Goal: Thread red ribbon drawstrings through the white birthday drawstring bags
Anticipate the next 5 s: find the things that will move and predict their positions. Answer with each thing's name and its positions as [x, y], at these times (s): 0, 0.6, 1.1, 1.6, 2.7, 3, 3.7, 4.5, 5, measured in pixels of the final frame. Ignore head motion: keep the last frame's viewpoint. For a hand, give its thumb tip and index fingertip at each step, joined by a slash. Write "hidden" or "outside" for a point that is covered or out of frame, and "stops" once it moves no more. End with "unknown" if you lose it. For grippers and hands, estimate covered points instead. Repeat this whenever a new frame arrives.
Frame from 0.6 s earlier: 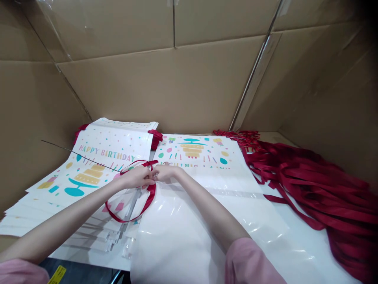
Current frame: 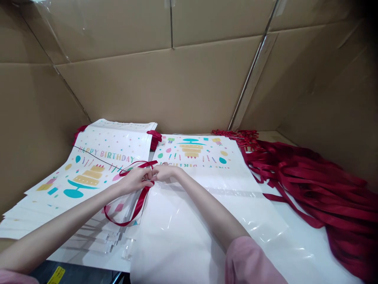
white birthday drawstring bag: [192, 230] [192, 230] [192, 230] [191, 229] [192, 230] [193, 232] [193, 231] [198, 245] hidden
red ribbon drawstring: [122, 225] [122, 222] [120, 222] [122, 220] [117, 214] [121, 203] [125, 199] [132, 176] [132, 178]
thin metal threading rod: [109, 164] [109, 171] [116, 174] [119, 175] [134, 175] [137, 175] [138, 175] hidden hidden
left hand: [153, 183]/[148, 180] [152, 182]/[151, 181] [144, 179]/[144, 181] [151, 178]/[148, 181] [134, 173]/[131, 177] [142, 175]/[142, 172] [107, 173]/[104, 163] [178, 212]/[181, 192] unknown
right hand: [153, 180]/[155, 181] [157, 179]/[155, 181] [155, 180]/[154, 183] [154, 178]/[154, 181] [153, 177]/[153, 181] [155, 177]/[153, 181] [156, 177]/[154, 180] [184, 169]/[185, 173] [255, 191]/[261, 199]

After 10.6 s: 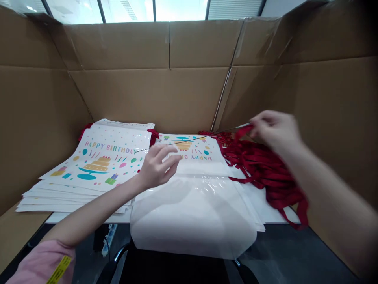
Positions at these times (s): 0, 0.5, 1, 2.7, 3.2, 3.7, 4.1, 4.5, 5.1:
white birthday drawstring bag: [194, 209] [194, 209] [194, 209] [279, 160] [273, 211] [227, 214] [223, 193] [206, 172] [206, 172]
red ribbon drawstring: hidden [190, 178] [194, 177] [193, 127] [118, 179] [125, 174] [139, 162] [141, 159] [144, 156]
thin metal threading rod: hidden [129, 168] [141, 164] [113, 115] [81, 128] [106, 134] [78, 152] [88, 147] [100, 141]
left hand: [176, 163]/[181, 161] [180, 152]/[177, 155] [178, 151]/[177, 153] [122, 119]/[120, 121] [90, 133]/[89, 134] [115, 136]/[113, 139] [132, 129]/[130, 133] unknown

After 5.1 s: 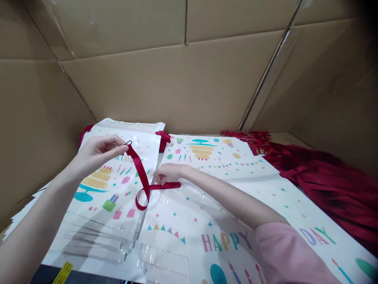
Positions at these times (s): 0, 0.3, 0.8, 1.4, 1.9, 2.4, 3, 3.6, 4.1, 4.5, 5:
white birthday drawstring bag: [260, 235] [260, 235] [260, 235] [279, 246] [286, 244] stops
red ribbon drawstring: [146, 186] [145, 187] [146, 188] [157, 228] [155, 236] [155, 236] [155, 226] [156, 226] [155, 224] [151, 221] [153, 211]
thin metal threading rod: [71, 174] [71, 175] [73, 175] [127, 167] [139, 168] [138, 171] [132, 163] [132, 166] [138, 177] [139, 178] [144, 179]
left hand: [129, 149]/[127, 152] [128, 149]/[125, 153] [130, 150]/[126, 155] [174, 191]/[169, 193] [177, 194]/[174, 196] [178, 195]/[174, 198] [179, 184]/[177, 185] [183, 186]/[177, 184] [177, 183]/[175, 184] [170, 181]/[167, 184] [179, 182]/[177, 185]
right hand: [163, 183]/[160, 185] [165, 179]/[163, 183] [165, 180]/[164, 182] [193, 196]/[192, 202] [188, 199]/[188, 201] [186, 197]/[181, 194] [186, 198]/[181, 192] [186, 198]/[183, 185] [186, 199]/[181, 192] [187, 198]/[180, 190] [187, 198]/[180, 188]

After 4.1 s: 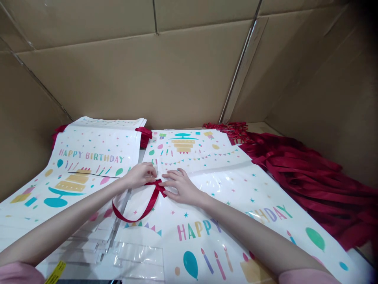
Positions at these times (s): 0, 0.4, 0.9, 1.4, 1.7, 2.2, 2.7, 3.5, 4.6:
white birthday drawstring bag: [237, 223] [238, 224] [237, 223] [237, 223] [238, 223] [238, 226] [232, 242] [202, 273] outside
red ribbon drawstring: [132, 221] [128, 218] [130, 208] [130, 203] [133, 195] [134, 192] [142, 186] [140, 185] [146, 183]
thin metal threading rod: [113, 176] [115, 177] [120, 177] [143, 178] [146, 177] [147, 179] [151, 178] [141, 181] hidden
left hand: [156, 178]/[155, 179] [149, 177]/[146, 180] [158, 177]/[156, 180] [143, 176]/[141, 180] [157, 175]/[156, 179] [124, 177]/[121, 179] [141, 175]/[141, 178] [124, 180]/[126, 179] [134, 177]/[140, 180]
right hand: [164, 193]/[159, 187] [164, 192]/[158, 185] [164, 192]/[158, 183] [164, 192]/[157, 182] [164, 192]/[157, 182] [164, 192]/[157, 182] [164, 192]/[156, 182] [156, 194]/[152, 181] [154, 195]/[150, 179]

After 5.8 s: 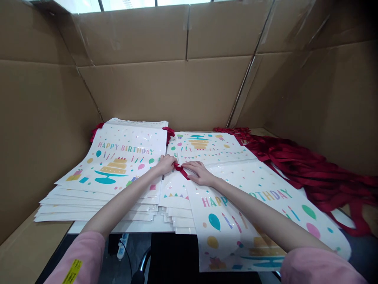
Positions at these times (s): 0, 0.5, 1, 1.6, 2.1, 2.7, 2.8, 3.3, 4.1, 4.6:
white birthday drawstring bag: [249, 205] [248, 204] [248, 206] [249, 210] [248, 207] [237, 208] [236, 209] [232, 210] [232, 211] [234, 209]
left hand: [173, 165]/[177, 167] [174, 165]/[179, 167] [176, 164]/[179, 166] [181, 162]/[182, 162] [185, 171]/[186, 163] [180, 172]/[182, 162] [180, 172]/[182, 163] [182, 171]/[185, 164] [180, 171]/[187, 168] [180, 171]/[187, 168]
right hand: [187, 176]/[181, 166] [188, 176]/[181, 166] [188, 176]/[183, 167] [189, 177]/[186, 173] [191, 178]/[189, 169] [191, 175]/[188, 164] [203, 169]/[200, 161] [263, 161]/[260, 162] [261, 159]/[260, 163] [259, 162]/[263, 163]

